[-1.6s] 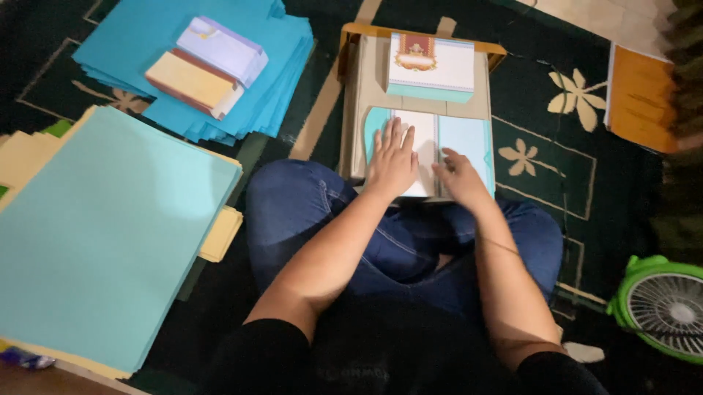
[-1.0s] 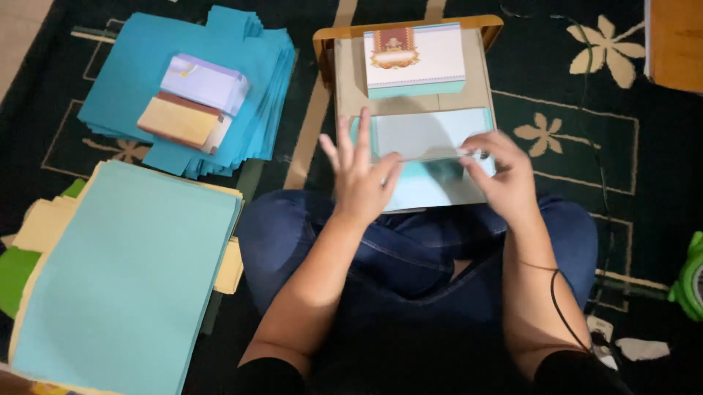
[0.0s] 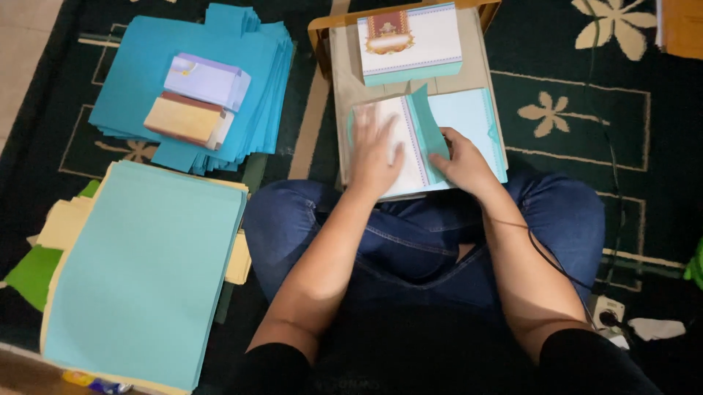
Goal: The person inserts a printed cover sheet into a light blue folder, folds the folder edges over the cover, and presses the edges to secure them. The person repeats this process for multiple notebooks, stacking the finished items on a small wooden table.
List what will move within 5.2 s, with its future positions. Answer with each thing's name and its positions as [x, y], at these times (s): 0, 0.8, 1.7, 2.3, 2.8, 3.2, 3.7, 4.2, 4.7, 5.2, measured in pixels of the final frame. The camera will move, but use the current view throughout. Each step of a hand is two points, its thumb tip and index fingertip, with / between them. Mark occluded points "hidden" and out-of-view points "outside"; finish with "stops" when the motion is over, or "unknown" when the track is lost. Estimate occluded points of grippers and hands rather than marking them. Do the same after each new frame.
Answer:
printed white and turquoise folding card: [398, 143] [391, 148] [396, 146] [381, 139] [387, 148] [385, 148] [393, 148] [439, 140] [428, 24] [414, 38]
printed white and turquoise folding card: [461, 118] [461, 118] [461, 118] [461, 118] [461, 118] [461, 118] [461, 118] [461, 118] [461, 118] [423, 146]
left hand: [399, 145]/[393, 116] [407, 158]/[406, 131] [408, 159]/[428, 156] [403, 152]/[408, 151] [402, 155]/[400, 130] [400, 152]/[400, 129] [419, 209]/[418, 161] [401, 156]/[409, 150] [347, 108]/[338, 86] [401, 139]/[407, 125]
right hand: [433, 154]/[430, 130] [418, 134]/[407, 109] [452, 146]/[444, 142] [440, 151]/[434, 132] [414, 145]/[402, 122] [422, 162]/[411, 134] [436, 161]/[438, 136] [467, 147]/[473, 125] [475, 37]/[477, 17] [470, 72]/[496, 54]

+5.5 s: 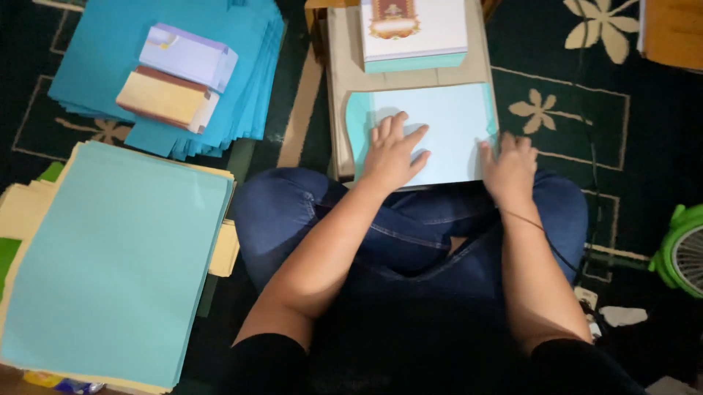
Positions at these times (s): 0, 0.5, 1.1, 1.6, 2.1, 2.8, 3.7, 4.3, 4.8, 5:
printed white and turquoise folding card: [423, 135] [436, 135] [403, 137] [405, 139] [405, 139] [405, 140] [417, 88] [397, 141] stops
left hand: [428, 153]/[426, 128] [423, 141]/[426, 131] [408, 131]/[415, 111] [403, 131]/[412, 112] [397, 132]/[409, 110] [396, 131]/[408, 107] [386, 110]/[378, 99] [408, 138]/[411, 117] [409, 138]/[407, 111] [407, 139]/[406, 112]
right hand: [483, 144]/[505, 133] [507, 155]/[454, 140] [436, 163]/[425, 146] [436, 136]/[426, 110] [424, 156]/[432, 146] [434, 152]/[442, 140] [485, 121]/[486, 101] [428, 154]/[429, 136] [426, 132]/[407, 105] [427, 140]/[411, 108]

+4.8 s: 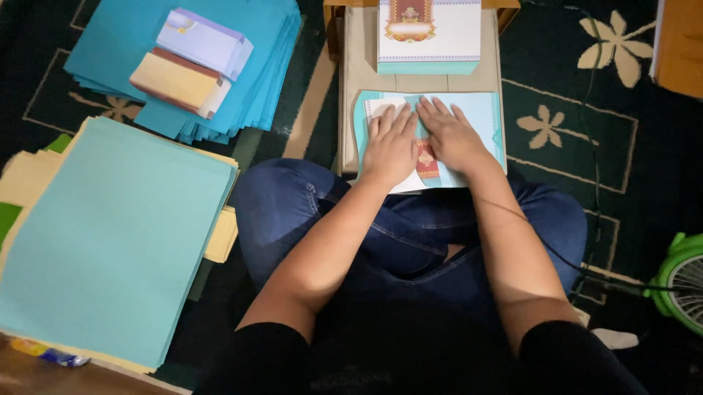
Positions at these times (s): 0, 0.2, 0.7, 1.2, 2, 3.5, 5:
printed white and turquoise folding card: [404, 143] [405, 143] [404, 142] [412, 142] [407, 143] [448, 21] [438, 27]
printed white and turquoise folding card: [477, 121] [477, 121] [477, 121] [477, 121] [477, 121] [477, 121] [450, 133]
left hand: [416, 140]/[417, 113] [414, 141]/[415, 113] [408, 136]/[413, 138] [410, 139]/[435, 141] [407, 133]/[412, 114] [370, 102]/[366, 83] [417, 112]/[415, 100]
right hand: [434, 135]/[417, 107] [434, 143]/[421, 110] [450, 144]/[440, 136] [464, 132]/[454, 129] [423, 126]/[416, 101] [495, 24]/[496, 13] [481, 166]/[456, 151]

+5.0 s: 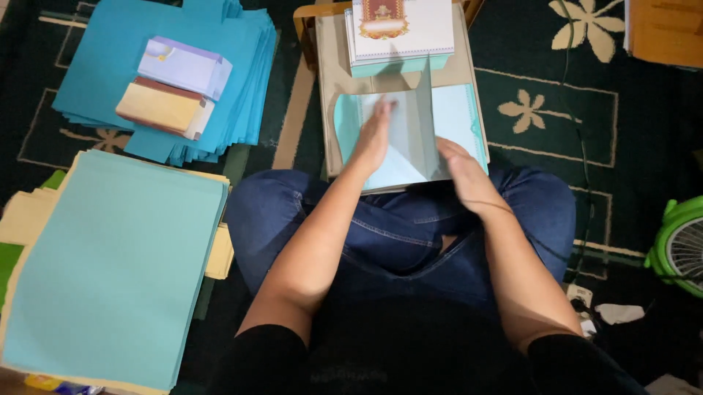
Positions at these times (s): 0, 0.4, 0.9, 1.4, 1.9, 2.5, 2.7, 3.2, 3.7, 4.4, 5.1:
printed white and turquoise folding card: [417, 126] [388, 140] [388, 139] [388, 139] [390, 136] [389, 128] [393, 139] [390, 142] [386, 142] [393, 139] [387, 142]
left hand: [388, 110]/[387, 99] [395, 126]/[387, 90] [399, 137]/[393, 109] [388, 132]/[388, 106] [387, 131]/[407, 95] [375, 130]/[349, 96] [387, 132]/[379, 97] [399, 139]/[398, 115] [392, 137]/[395, 114] [399, 142]/[412, 138] [390, 135]/[390, 115]
right hand: [454, 155]/[431, 144] [419, 174]/[414, 160] [410, 121]/[406, 100] [416, 174]/[421, 159] [417, 154]/[418, 152] [430, 147]/[431, 127] [420, 153]/[425, 129] [410, 132]/[402, 107] [423, 177]/[412, 146] [448, 130]/[439, 121] [400, 122]/[390, 97]

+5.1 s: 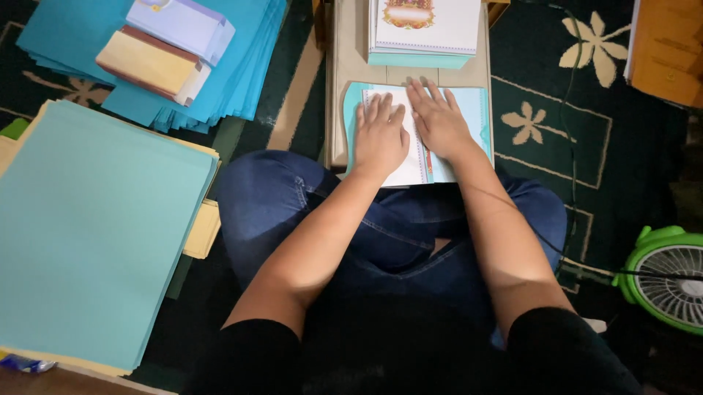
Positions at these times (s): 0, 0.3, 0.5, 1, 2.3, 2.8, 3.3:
printed white and turquoise folding card: [398, 136] [394, 138] [393, 136] [437, 103] [412, 9] [432, 14] [432, 14]
printed white and turquoise folding card: [471, 115] [471, 115] [471, 115] [471, 115] [471, 115] [425, 130] [452, 122]
left hand: [402, 129]/[404, 108] [400, 130]/[404, 111] [405, 184]/[407, 128] [385, 110]/[388, 112] [395, 122]/[403, 112] [435, 157]/[437, 132] [441, 118]/[438, 128]
right hand: [414, 117]/[407, 89] [413, 152]/[417, 120] [416, 156]/[419, 126] [473, 111]/[489, 83] [416, 14]/outside [476, 149]/[492, 137] [459, 156]/[448, 131]

